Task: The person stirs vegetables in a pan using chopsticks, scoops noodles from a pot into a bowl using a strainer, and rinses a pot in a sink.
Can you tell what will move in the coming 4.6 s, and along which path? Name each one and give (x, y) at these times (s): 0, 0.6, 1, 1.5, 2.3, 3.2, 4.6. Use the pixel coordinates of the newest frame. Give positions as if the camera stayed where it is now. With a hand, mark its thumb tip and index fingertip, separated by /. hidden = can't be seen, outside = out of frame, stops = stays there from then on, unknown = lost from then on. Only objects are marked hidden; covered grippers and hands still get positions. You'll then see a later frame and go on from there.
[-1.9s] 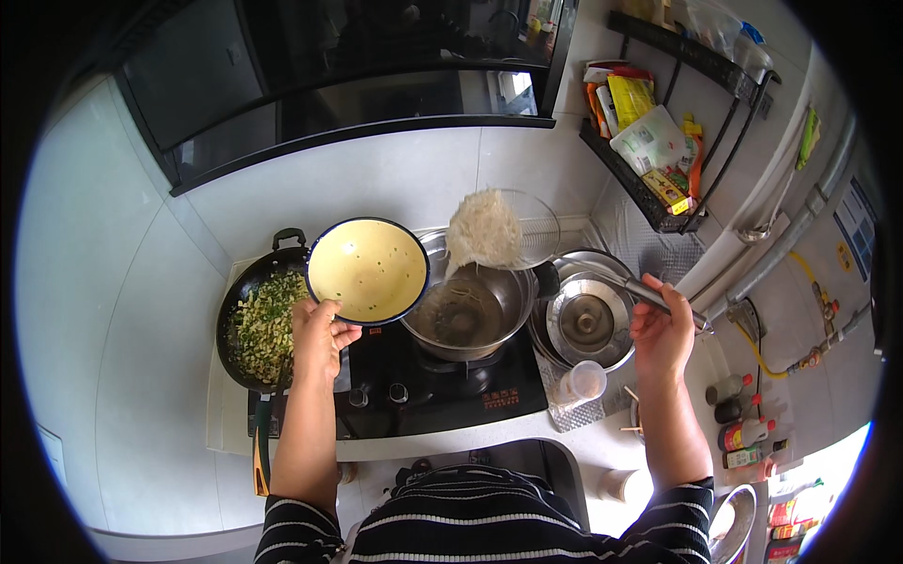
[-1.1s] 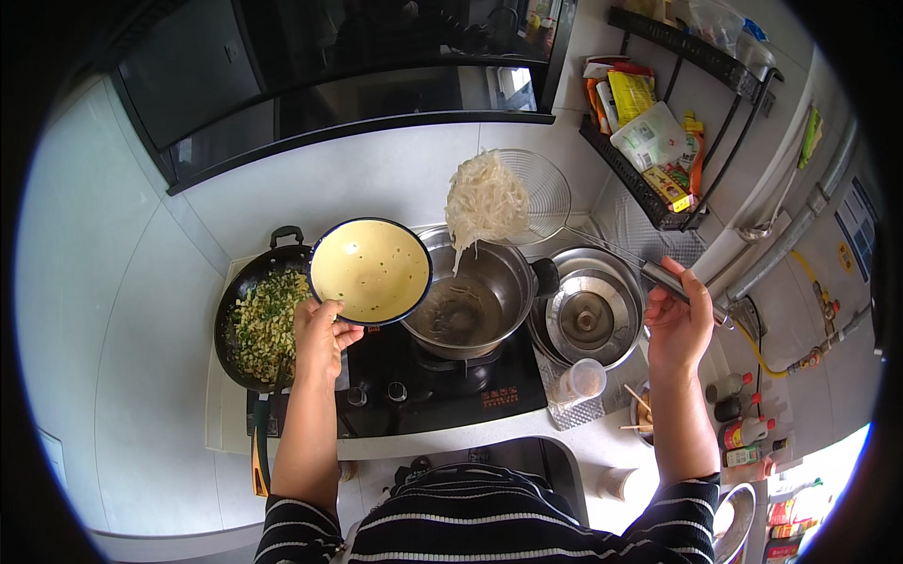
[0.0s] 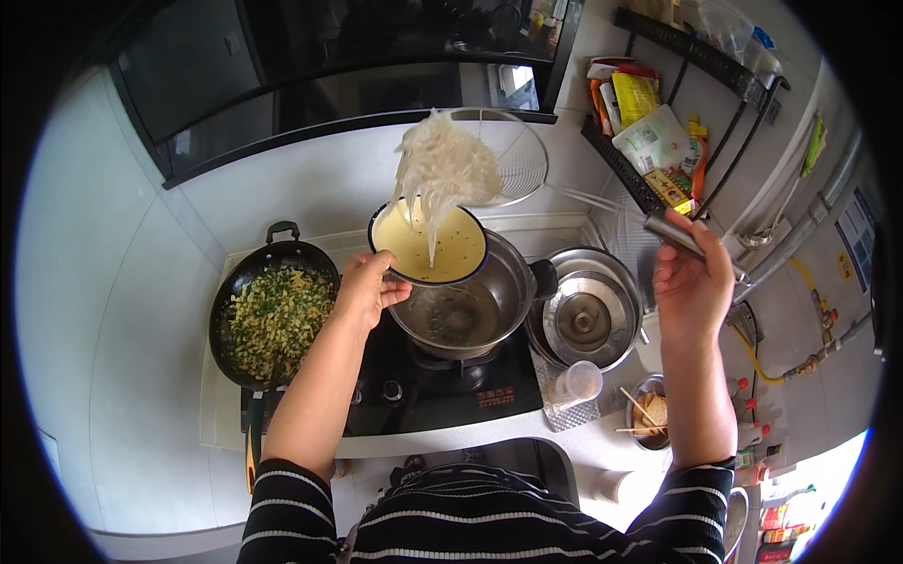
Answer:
yellow enamel bowl with blue rim: (429, 244) (431, 256) (423, 259) (419, 259) (400, 263) (405, 240) (372, 260)
wire skimmer with steel handle: (491, 158) (464, 207) (438, 212) (427, 210) (470, 293) (448, 308) (498, 243)
clump of translucent noodles: (446, 165) (444, 250) (426, 267) (421, 267) (406, 272) (403, 248) (377, 268)
left hand: (395, 256)/(385, 257) (393, 274)/(386, 275) (385, 280)/(378, 281) (379, 280)/(373, 281) (339, 275)/(349, 274) (353, 250)/(352, 250) (323, 282)/(321, 282)
right hand: (706, 225)/(670, 215) (602, 304)/(592, 283) (565, 364)/(558, 344) (557, 374)/(546, 358) (529, 317)/(524, 305) (522, 299)/(519, 293) (631, 294)/(612, 292)

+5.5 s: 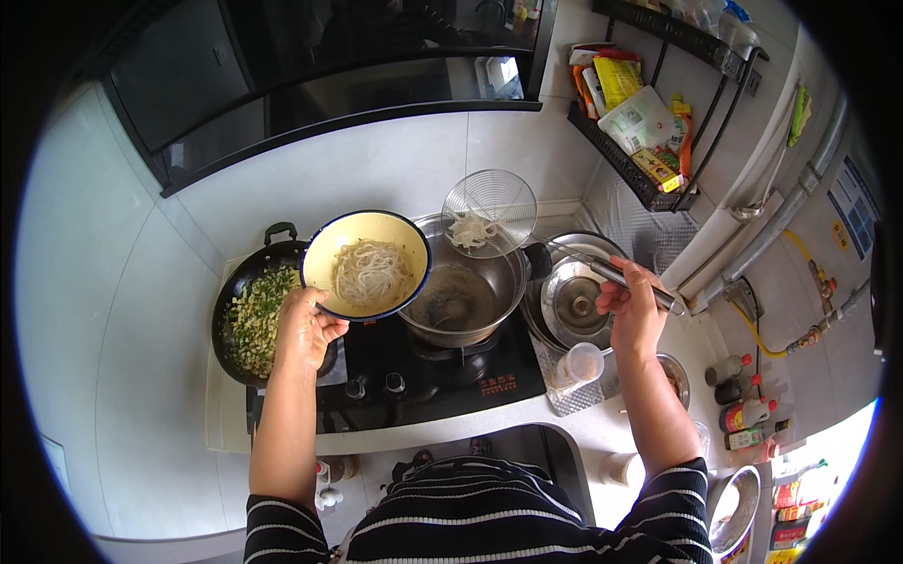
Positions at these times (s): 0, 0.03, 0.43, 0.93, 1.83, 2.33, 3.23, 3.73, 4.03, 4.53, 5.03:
yellow enamel bowl with blue rim: (365, 265) (365, 265) (370, 270) (380, 270) (393, 280) (386, 283) (358, 291) (357, 293) (359, 288) (357, 283) (355, 280)
wire skimmer with steel handle: (490, 213) (489, 214) (485, 228) (470, 180) (382, 254) (435, 196) (437, 277) (430, 284) (444, 303) (444, 283) (464, 261)
clump of translucent noodles: (371, 272) (371, 272) (375, 275) (383, 278) (399, 289) (392, 291) (365, 295) (364, 296) (367, 291) stops
left hand: (322, 289)/(319, 289) (322, 289)/(319, 289) (327, 291)/(324, 294) (339, 291)/(337, 294) (353, 300)/(349, 302) (347, 305)/(341, 308) (318, 318)/(315, 317) (316, 320)/(315, 317) (318, 317)/(315, 316) stops
right hand: (634, 265)/(616, 261) (633, 265)/(616, 261) (626, 270)/(608, 266) (648, 259)/(627, 249) (538, 378)/(528, 367) (620, 298)/(603, 280) (497, 318)/(489, 307) (517, 288)/(512, 284) (516, 271)/(512, 279) (546, 294)/(536, 298) (593, 292)/(579, 290)

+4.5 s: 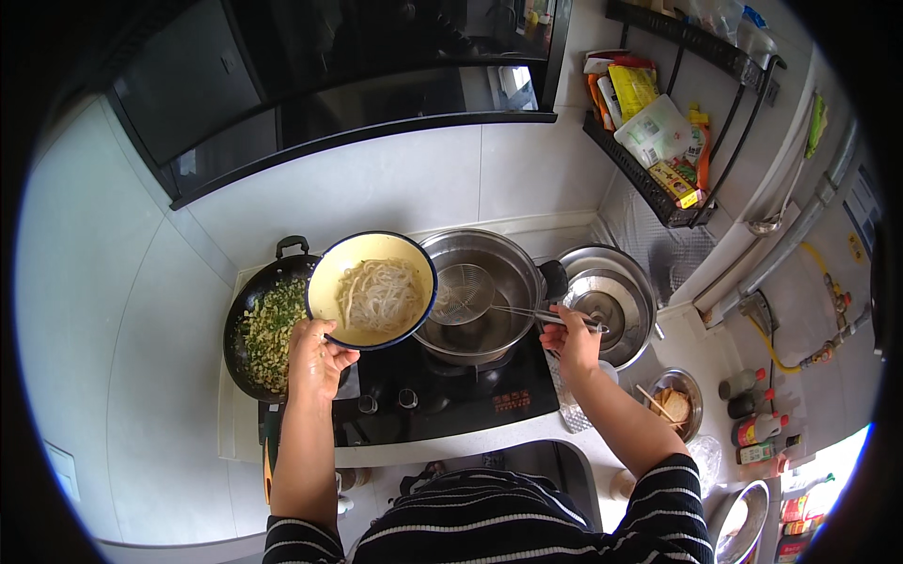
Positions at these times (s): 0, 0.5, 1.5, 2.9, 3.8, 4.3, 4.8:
yellow enamel bowl with blue rim: (371, 290) (369, 287) (377, 299) (403, 296) (376, 298) (375, 298) (369, 297)
wire skimmer with steel handle: (460, 293) (482, 271) (498, 241) (404, 250) (462, 305) (472, 310) (457, 296)
clump of translucent noodles: (380, 295) (379, 293) (384, 307) (409, 304) (383, 302) (385, 303) (376, 302)
left hand: (327, 319)/(327, 317) (327, 318)/(326, 318) (338, 327)/(332, 329) (363, 321)/(356, 324) (335, 327)/(332, 328) (334, 329)/(330, 331) (327, 329)/(322, 334)
right hand: (564, 307)/(553, 311) (613, 305)/(599, 303) (665, 280)/(643, 276) (572, 409)/(566, 396) (539, 318)/(534, 310) (532, 268)/(530, 272) (552, 287)/(543, 291)

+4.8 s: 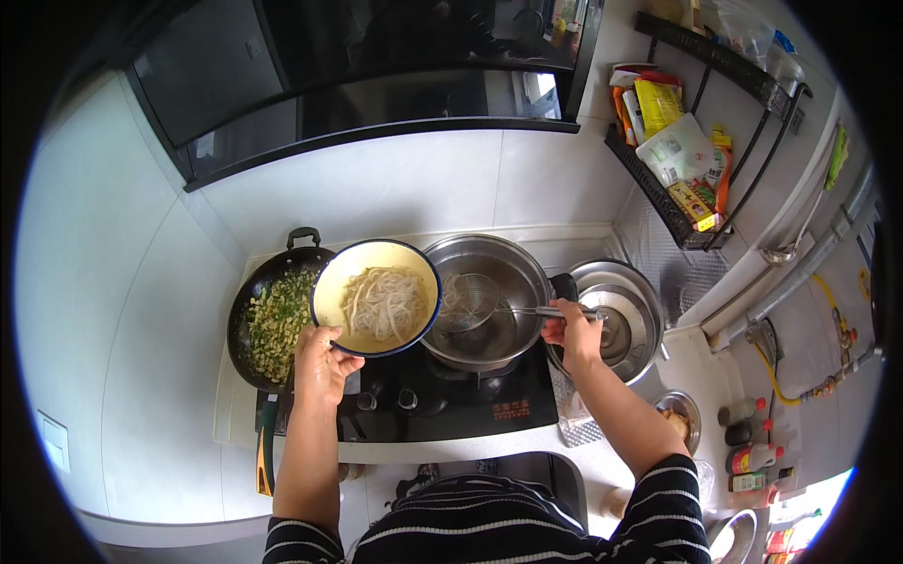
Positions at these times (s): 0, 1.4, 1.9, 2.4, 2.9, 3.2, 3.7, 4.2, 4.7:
yellow enamel bowl with blue rim: (377, 298) (383, 293) (384, 292) (401, 295) (405, 298) (398, 300) (383, 296) (402, 309) (503, 340)
wire skimmer with steel handle: (466, 302) (517, 256) (521, 267) (492, 209) (435, 226) (489, 208) (472, 286) (484, 291) hidden
clump of translucent noodles: (384, 303) (392, 300) (393, 299) (406, 303) (413, 307) (406, 309) (392, 303) (412, 314) (511, 351)
left hand: (332, 326)/(327, 330) (342, 317)/(338, 319) (344, 316)/(340, 318) (361, 317)/(351, 318) (366, 322)/(360, 325) (359, 323)/(355, 325) (341, 321)/(341, 324) (357, 334)/(350, 335) (439, 359)/(443, 344)
right hand: (562, 301)/(553, 305) (672, 296)/(652, 295) (670, 302)/(652, 301) (691, 302)/(668, 289) (591, 419)/(591, 398) (635, 345)/(630, 327) (533, 328)/(531, 318) (562, 336)/(559, 330) (560, 407)/(567, 393)

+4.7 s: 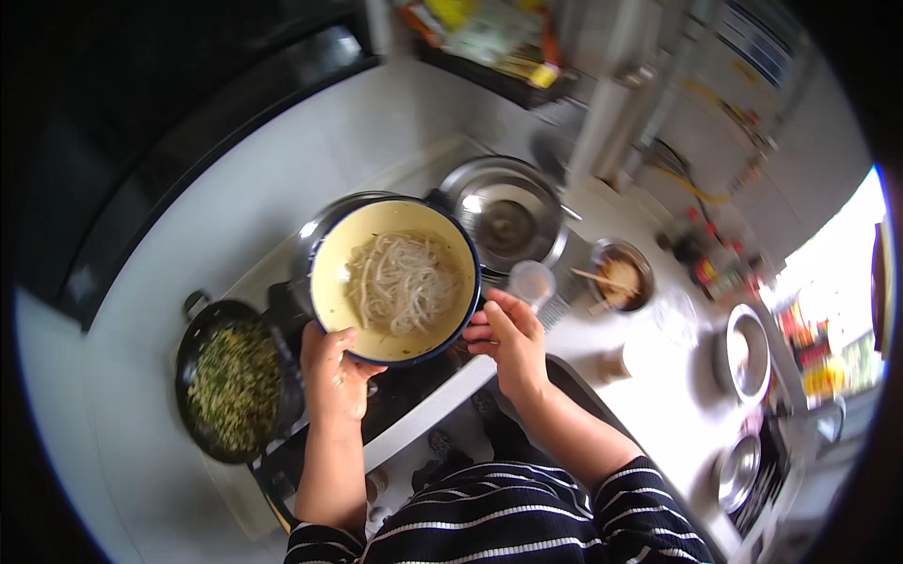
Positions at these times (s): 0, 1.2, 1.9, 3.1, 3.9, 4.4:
yellow enamel bowl with blue rim: (395, 279) (700, 426) stops
wire skimmer with steel handle: hidden (367, 274) (367, 274) (382, 258) (744, 389) (779, 493)
steel pot with black handles: (346, 247) (346, 247) (346, 247) (362, 242) (774, 398) (796, 503)
clump of translucent noodles: (404, 282) (693, 428) stops
left hand: (345, 330)/(343, 315) (676, 418)/(664, 415) (299, 313)/(354, 292) (377, 228)/(377, 226) (786, 429)/(782, 418) (782, 502)/(777, 500)
right hand: (488, 308)/(490, 293) (694, 453)/(693, 448) (474, 349)/(474, 326) (415, 294)/(403, 287) (744, 446)/(739, 427) (763, 529)/(762, 522)

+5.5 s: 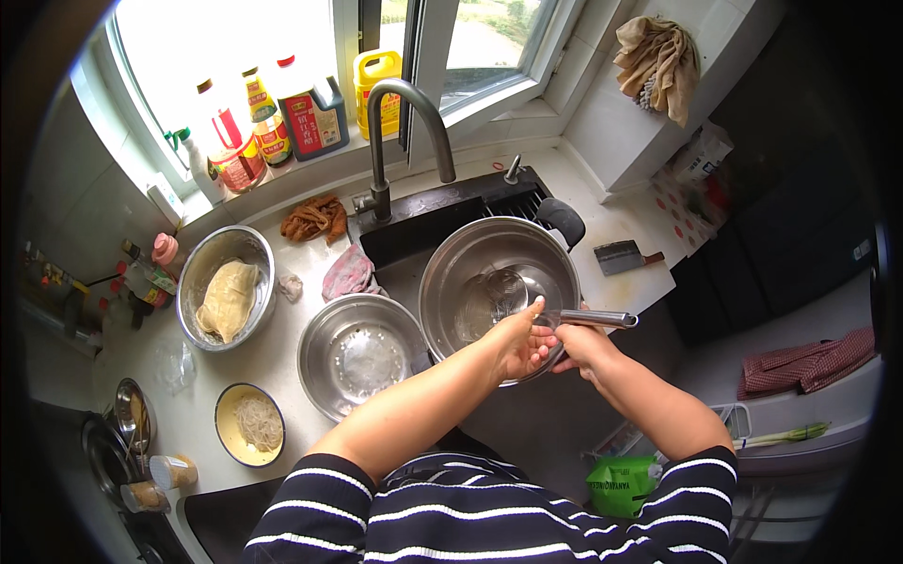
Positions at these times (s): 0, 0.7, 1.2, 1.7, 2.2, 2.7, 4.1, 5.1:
wire skimmer with steel handle: (494, 299) (518, 279) (361, 292) (358, 374) (359, 363) (354, 363) (347, 358) (365, 321)
steel pot with black handles: (499, 299) (521, 288) (517, 284) (441, 328) (371, 324) (321, 333) (410, 350) (464, 264)
left hand: (540, 302)/(550, 331) (511, 311)/(518, 324) (347, 379)/(362, 384) (367, 425)/(373, 432) (379, 406)/(390, 412) (377, 404)/(387, 411) (364, 404)/(375, 409) (375, 388)/(387, 394)
right hand: (557, 327)/(551, 319) (569, 324)/(566, 303) (584, 317)/(578, 289) (544, 315)/(522, 278) (474, 270)/(458, 218) (439, 289)/(407, 230) (548, 324)/(510, 277) (511, 254)/(498, 244)

